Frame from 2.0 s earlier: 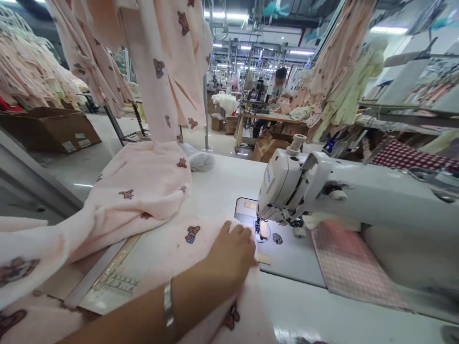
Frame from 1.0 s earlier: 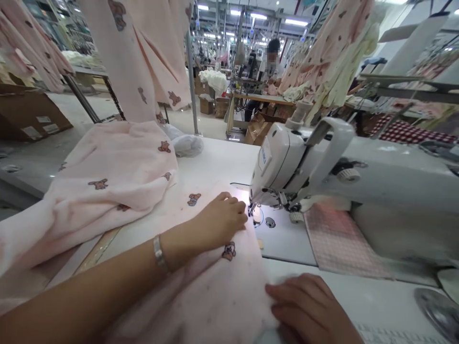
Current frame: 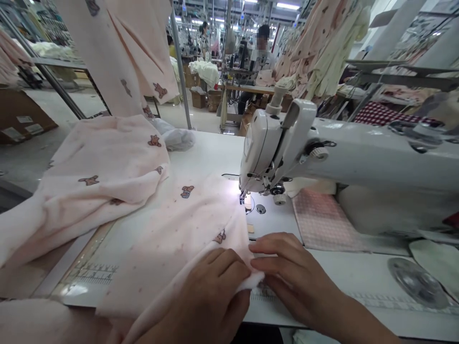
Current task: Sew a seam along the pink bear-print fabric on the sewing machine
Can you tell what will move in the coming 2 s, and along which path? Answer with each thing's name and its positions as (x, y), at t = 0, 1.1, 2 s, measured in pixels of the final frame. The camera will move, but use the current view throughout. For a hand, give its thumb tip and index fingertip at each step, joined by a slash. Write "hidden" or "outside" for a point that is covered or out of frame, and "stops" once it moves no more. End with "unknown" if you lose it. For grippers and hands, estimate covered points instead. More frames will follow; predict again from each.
pink bear-print fleece garment: (161, 220) (161, 208) (152, 184)
left hand: (241, 283)/(253, 290) (242, 269)/(245, 240) (235, 204)/(235, 203)

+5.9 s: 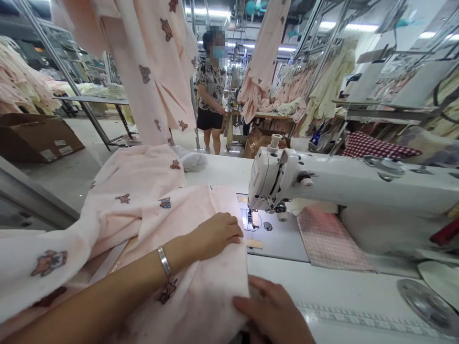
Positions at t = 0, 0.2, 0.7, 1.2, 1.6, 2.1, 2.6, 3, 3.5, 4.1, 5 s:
pink bear-print fleece garment: (161, 234) (161, 234) (161, 238) (166, 226) (172, 221) (177, 213) (170, 213) (162, 223) (163, 231) (167, 228) (166, 220)
left hand: (240, 238)/(242, 237) (242, 233)/(239, 236) (238, 244)/(241, 243) (249, 240)/(251, 226) (248, 238)/(253, 230) (247, 222)/(247, 226) (240, 231)/(243, 222) (212, 250)/(217, 227) (233, 246)/(238, 243) (244, 231)/(243, 237) (245, 248)/(253, 230)

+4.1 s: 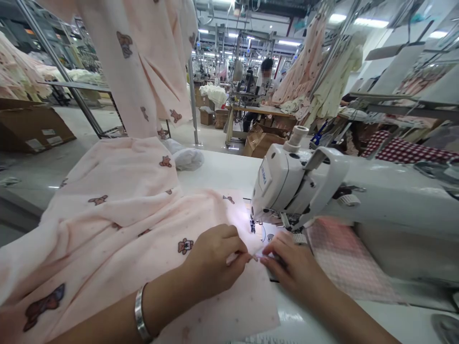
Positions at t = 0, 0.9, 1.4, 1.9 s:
pink bear-print fleece garment: (147, 244) (147, 232) (154, 221) (152, 247)
left hand: (246, 251)/(245, 257) (246, 270)/(256, 246) (239, 241)/(252, 245) (250, 306)/(263, 295)
right hand: (265, 257)/(266, 258) (268, 228)/(262, 229) unknown

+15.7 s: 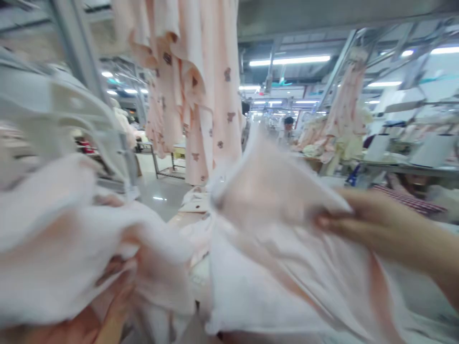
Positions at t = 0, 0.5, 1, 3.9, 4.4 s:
pink bear-print fleece garment: (190, 220) (190, 220) (190, 220) (231, 239) (240, 244)
small pink fleece pocket piece: (283, 234) (382, 311) (300, 279) hidden hidden
small pale fleece pocket piece with bear print: hidden outside hidden (345, 275) (345, 275)
right hand: (320, 217)/(322, 223) outside unknown

